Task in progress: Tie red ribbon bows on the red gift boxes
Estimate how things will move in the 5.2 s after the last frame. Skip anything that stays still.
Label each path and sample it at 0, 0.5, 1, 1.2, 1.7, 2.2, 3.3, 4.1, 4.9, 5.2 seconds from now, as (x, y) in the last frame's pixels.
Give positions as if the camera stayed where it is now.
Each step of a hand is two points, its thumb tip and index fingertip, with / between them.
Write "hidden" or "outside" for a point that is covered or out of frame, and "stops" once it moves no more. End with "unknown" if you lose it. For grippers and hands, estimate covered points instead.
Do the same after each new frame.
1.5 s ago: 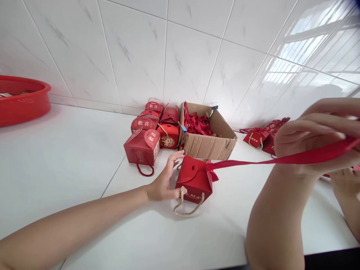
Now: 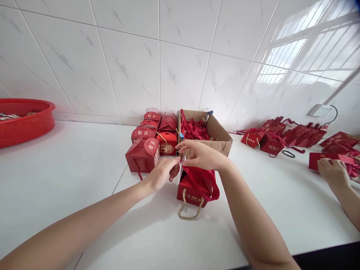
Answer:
red satin ribbon: (201, 178) (199, 173) (189, 155) (186, 158) (196, 166) (194, 156) (207, 163) (194, 166) (191, 166) (189, 167)
left hand: (181, 158)/(176, 176) (177, 152)/(175, 158) (181, 118)/(177, 126) (172, 101)/(173, 112) (181, 114)/(186, 107) (180, 110)/(181, 100) (185, 100)/(183, 102) (183, 90)/(166, 98) (184, 101)/(179, 98) (183, 94)/(175, 79)
right hand: (184, 164)/(176, 151) (191, 156)/(182, 145) (227, 187)/(219, 194) (225, 180)/(221, 187) (242, 151)/(244, 152) (230, 111)/(227, 111) (263, 104)/(255, 109) (246, 107)/(239, 111) (241, 107)/(236, 114) (238, 107)/(232, 111)

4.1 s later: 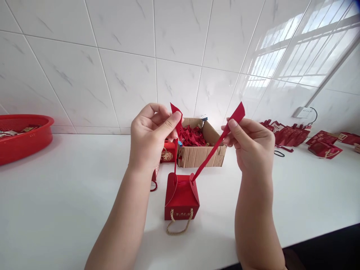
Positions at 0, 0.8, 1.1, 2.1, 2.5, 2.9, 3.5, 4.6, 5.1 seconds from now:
red satin ribbon: (194, 173) (191, 172) (190, 173) (192, 176) (193, 176) (193, 177) (200, 148) (194, 152) (190, 149)
left hand: (182, 113)/(168, 118) (183, 119)/(179, 117) (182, 115)/(174, 103) (183, 114)/(179, 111) (182, 114)/(178, 111) (185, 113)/(180, 111) (210, 133)/(201, 123) (198, 145)/(192, 156) (189, 144)/(194, 150)
right hand: (232, 122)/(227, 124) (228, 123)/(224, 128) (226, 123)/(221, 126) (223, 126)/(220, 123) (221, 127)/(221, 124) (223, 126)/(220, 125) (211, 130)/(202, 142) (204, 145)/(202, 154) (199, 143)/(199, 153)

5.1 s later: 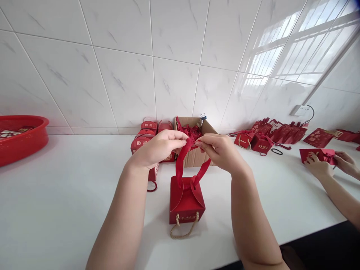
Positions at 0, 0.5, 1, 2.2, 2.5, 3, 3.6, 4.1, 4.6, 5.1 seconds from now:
red satin ribbon: (190, 149) (192, 149) (193, 147) (194, 160) (192, 174) (189, 183) (188, 189) stops
left hand: (189, 143)/(194, 149) (186, 149)/(194, 144) (190, 144)/(196, 142) (160, 150)/(157, 151) (141, 163)/(138, 162) (120, 189)/(120, 188) (115, 201)/(114, 201) (181, 206)/(178, 184) (186, 196)/(189, 182) (185, 199)/(190, 184)
right hand: (199, 143)/(199, 153) (198, 142)/(201, 152) (199, 140)/(202, 152) (234, 150)/(225, 155) (242, 164)/(233, 166) (248, 184)/(242, 186) (252, 196)/(245, 198) (221, 191)/(217, 183) (195, 201)/(186, 182) (195, 198)/(185, 184)

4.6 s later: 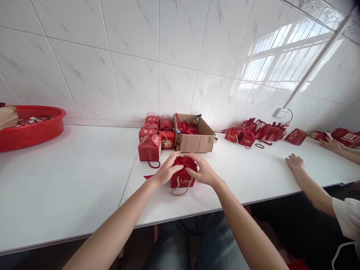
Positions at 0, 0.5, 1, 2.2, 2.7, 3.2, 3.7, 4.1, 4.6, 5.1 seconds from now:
red satin ribbon: (184, 163) (184, 163) (184, 163) (185, 165) (184, 166) (185, 166) (186, 168) (187, 168) (192, 165) (192, 166)
left hand: (182, 165)/(185, 158) (182, 166)/(185, 158) (182, 168)/(185, 159) (175, 154)/(171, 161) (178, 160)/(171, 164) (180, 161)/(171, 169) (180, 161)/(171, 167) (178, 162)/(172, 163) (187, 153)/(185, 155) (197, 153)/(193, 157)
right hand: (188, 168)/(183, 156) (189, 168)/(182, 158) (189, 169)/(182, 158) (196, 159)/(195, 163) (192, 164)/(200, 174) (195, 165)/(201, 175) (197, 166)/(201, 175) (203, 170)/(204, 177) (197, 165)/(194, 159) (192, 162)/(189, 161)

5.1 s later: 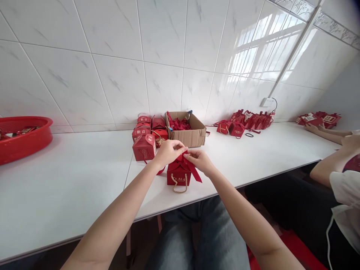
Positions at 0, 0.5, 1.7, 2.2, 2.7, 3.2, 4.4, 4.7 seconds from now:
left hand: (188, 147)/(185, 151) (177, 158)/(164, 163) (188, 133)/(186, 133) (178, 155)/(177, 157) (181, 159)/(181, 159) (181, 160)/(181, 160) (180, 158)/(178, 156) (184, 161)/(182, 161)
right hand: (184, 155)/(182, 155) (184, 159)/(182, 161) (179, 158)/(181, 165) (180, 159)/(184, 165) (180, 159)/(182, 163) (183, 157)/(185, 156) (183, 158)/(182, 163) (183, 158)/(181, 163)

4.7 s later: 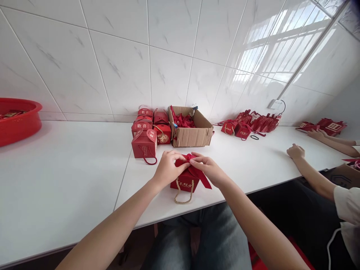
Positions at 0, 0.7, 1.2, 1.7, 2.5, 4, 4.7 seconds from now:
left hand: (190, 163)/(187, 163) (184, 160)/(184, 161) (184, 159)/(187, 158) (185, 156)/(181, 149) (178, 155)/(180, 153) (186, 164)/(182, 163) (184, 160)/(181, 165)
right hand: (190, 160)/(187, 165) (196, 159)/(195, 157) (195, 160)/(187, 155) (193, 159)/(182, 162) (195, 162)/(184, 166) (190, 160)/(190, 161) (188, 159)/(191, 162)

